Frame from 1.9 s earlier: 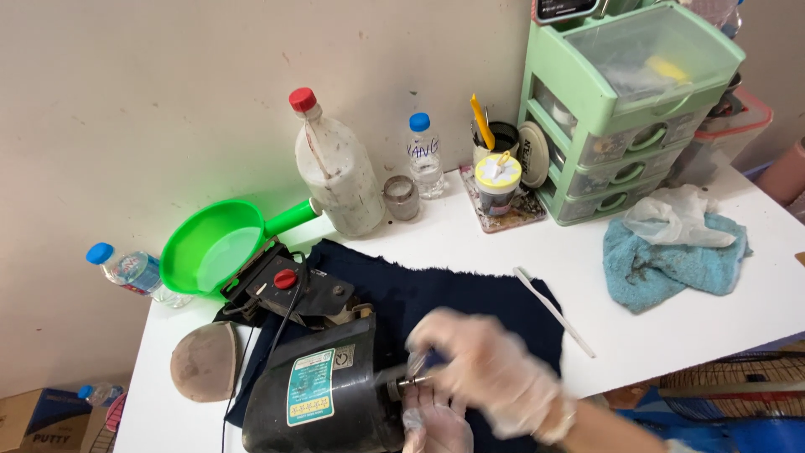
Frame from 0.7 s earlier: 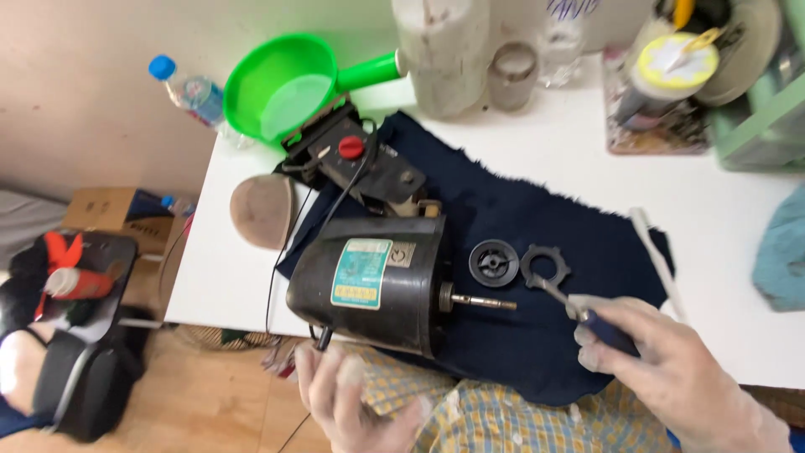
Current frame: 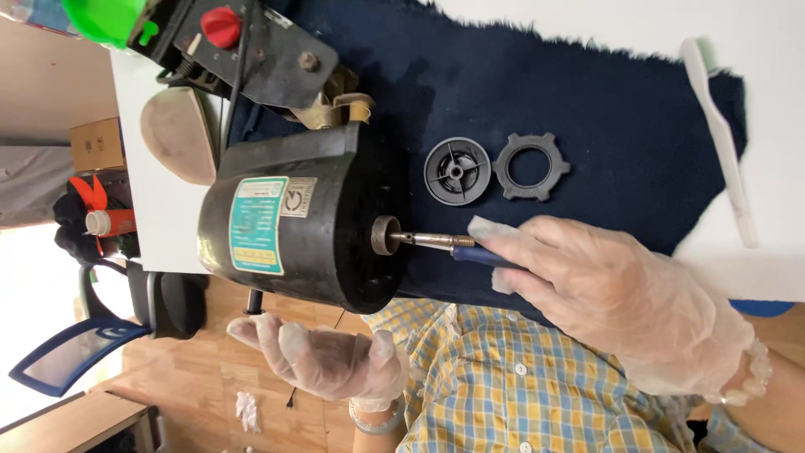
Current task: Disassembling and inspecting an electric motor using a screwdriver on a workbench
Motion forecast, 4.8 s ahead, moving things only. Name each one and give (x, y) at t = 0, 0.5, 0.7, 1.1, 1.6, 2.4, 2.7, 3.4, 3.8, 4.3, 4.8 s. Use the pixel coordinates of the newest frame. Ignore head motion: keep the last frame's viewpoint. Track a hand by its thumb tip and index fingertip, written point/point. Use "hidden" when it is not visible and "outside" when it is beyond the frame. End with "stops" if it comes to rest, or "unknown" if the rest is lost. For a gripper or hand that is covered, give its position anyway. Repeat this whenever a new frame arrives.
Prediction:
blue-handled screwdriver: (475, 254) (479, 248) (480, 248) (476, 239) (476, 239) (603, 382) (598, 390) (472, 233) (474, 239) (475, 241) (474, 247)
left hand: (379, 345)/(294, 333) (370, 352)/(301, 338) (386, 362)/(332, 360) (479, 327)/(486, 295) (489, 298)/(502, 257) (497, 367)/(520, 315) (492, 371)/(512, 327) (503, 343)/(528, 322) (508, 333)/(535, 318) (455, 253)/(506, 238) (479, 226)/(486, 194)
right hand: (498, 275)/(480, 227) (496, 267)/(482, 224) (500, 267)/(479, 226) (496, 259)/(479, 222) (498, 254)/(479, 222) (638, 395)/(621, 363) (639, 400)/(617, 397) (489, 258)/(481, 224) (489, 259)/(482, 229) (485, 259)/(470, 223) (499, 265)/(504, 218)

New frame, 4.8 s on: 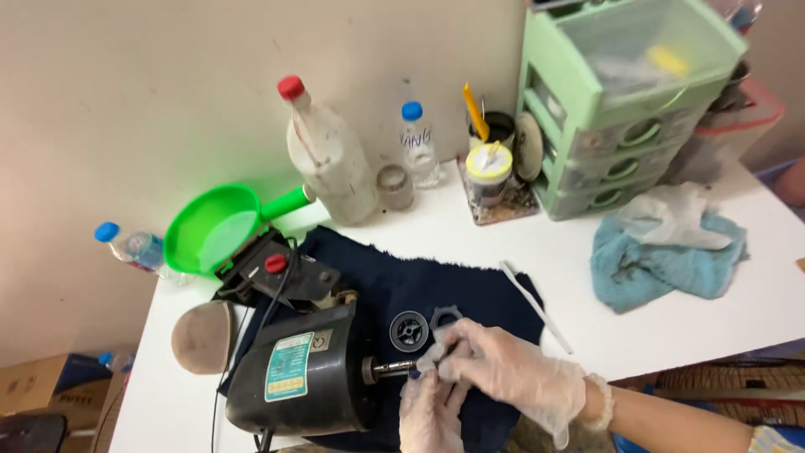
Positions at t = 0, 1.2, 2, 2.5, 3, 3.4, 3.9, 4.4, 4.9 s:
blue-handled screwdriver: (425, 367) (424, 367) (444, 357) (440, 359) (449, 358) stops
left hand: (428, 370)/(430, 354) (428, 352)/(433, 338) (430, 341)/(443, 342) (431, 342)/(443, 337) (431, 366)/(434, 340) (427, 358)/(435, 338) (430, 363)/(430, 342) (426, 354)/(434, 341) (428, 361)/(434, 339)
right hand: (441, 373)/(439, 349) (451, 356)/(438, 349) (436, 375)/(435, 354) (438, 359)/(447, 361) (444, 369)/(449, 352) (443, 375)/(445, 352) (438, 367)/(446, 347) (440, 379)/(448, 362) (440, 371)/(447, 353)

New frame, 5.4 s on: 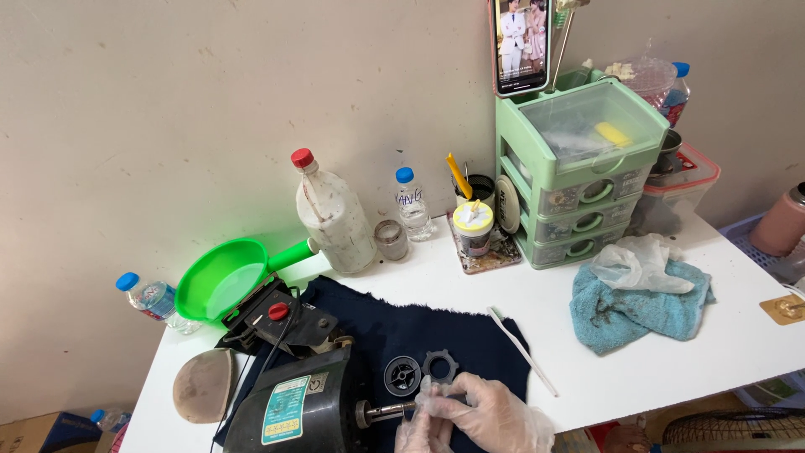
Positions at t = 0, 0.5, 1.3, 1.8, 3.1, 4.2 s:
right hand: (428, 405)/(442, 405) (433, 410)/(446, 391) (436, 398)/(448, 400) (432, 417)/(444, 392) (434, 412)/(444, 386) (430, 418)/(441, 398)

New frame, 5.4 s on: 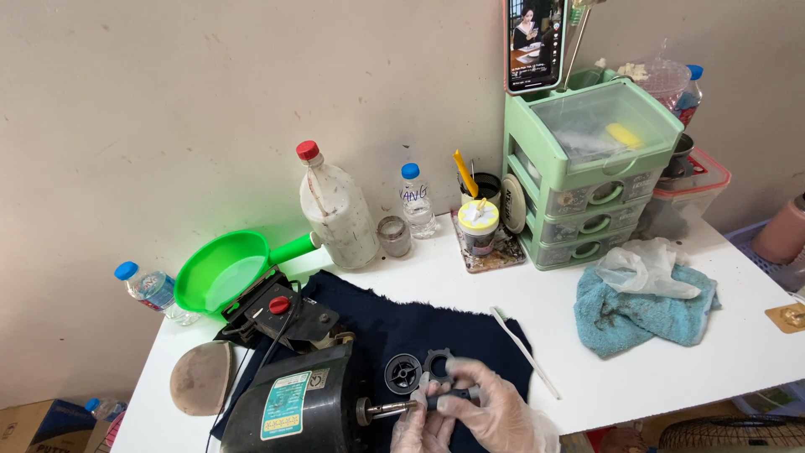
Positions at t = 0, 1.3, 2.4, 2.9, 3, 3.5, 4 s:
right hand: (438, 405)/(446, 372) (437, 402)/(444, 399) (442, 409)/(449, 390) (435, 415)/(444, 384) (437, 399)/(442, 393) stops

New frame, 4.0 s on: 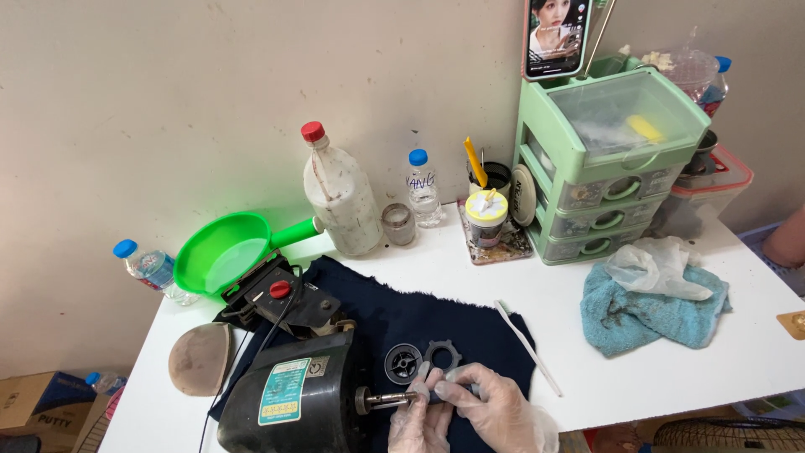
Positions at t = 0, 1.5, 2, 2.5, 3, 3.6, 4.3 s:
blue-handled screwdriver: (441, 393) (437, 397) (437, 397) (440, 395) (438, 382) (460, 370) (497, 378)
left hand: (420, 387)/(429, 368) (415, 386)/(419, 366) (418, 392)/(421, 370) (419, 395)/(425, 369) (427, 406)/(427, 390) (398, 426)/(376, 402) (475, 342)/(463, 340)
right hand: (443, 390)/(448, 386) (443, 382)/(447, 377) (450, 393)/(455, 367) (447, 398)/(461, 387) (435, 393)/(456, 376) (459, 376)/(482, 370) (470, 376)/(484, 375)

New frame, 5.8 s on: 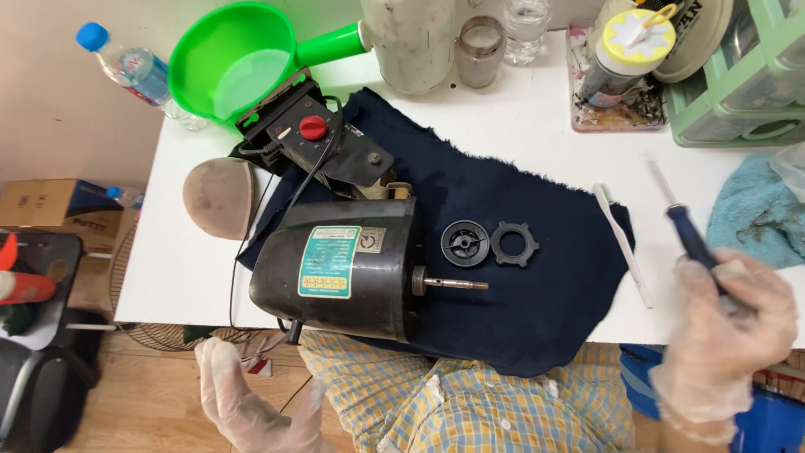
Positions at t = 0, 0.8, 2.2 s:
blue-handled screwdriver: (689, 237) (656, 236) (656, 236)
black round motor front cover: (413, 272) (413, 272) (443, 266)
left hand: (323, 378)/(226, 355) (371, 330)/(353, 274) (357, 270)/(363, 251)
right hand: (681, 263)/(719, 277) (417, 388)/(432, 258) (437, 351)/(432, 247)

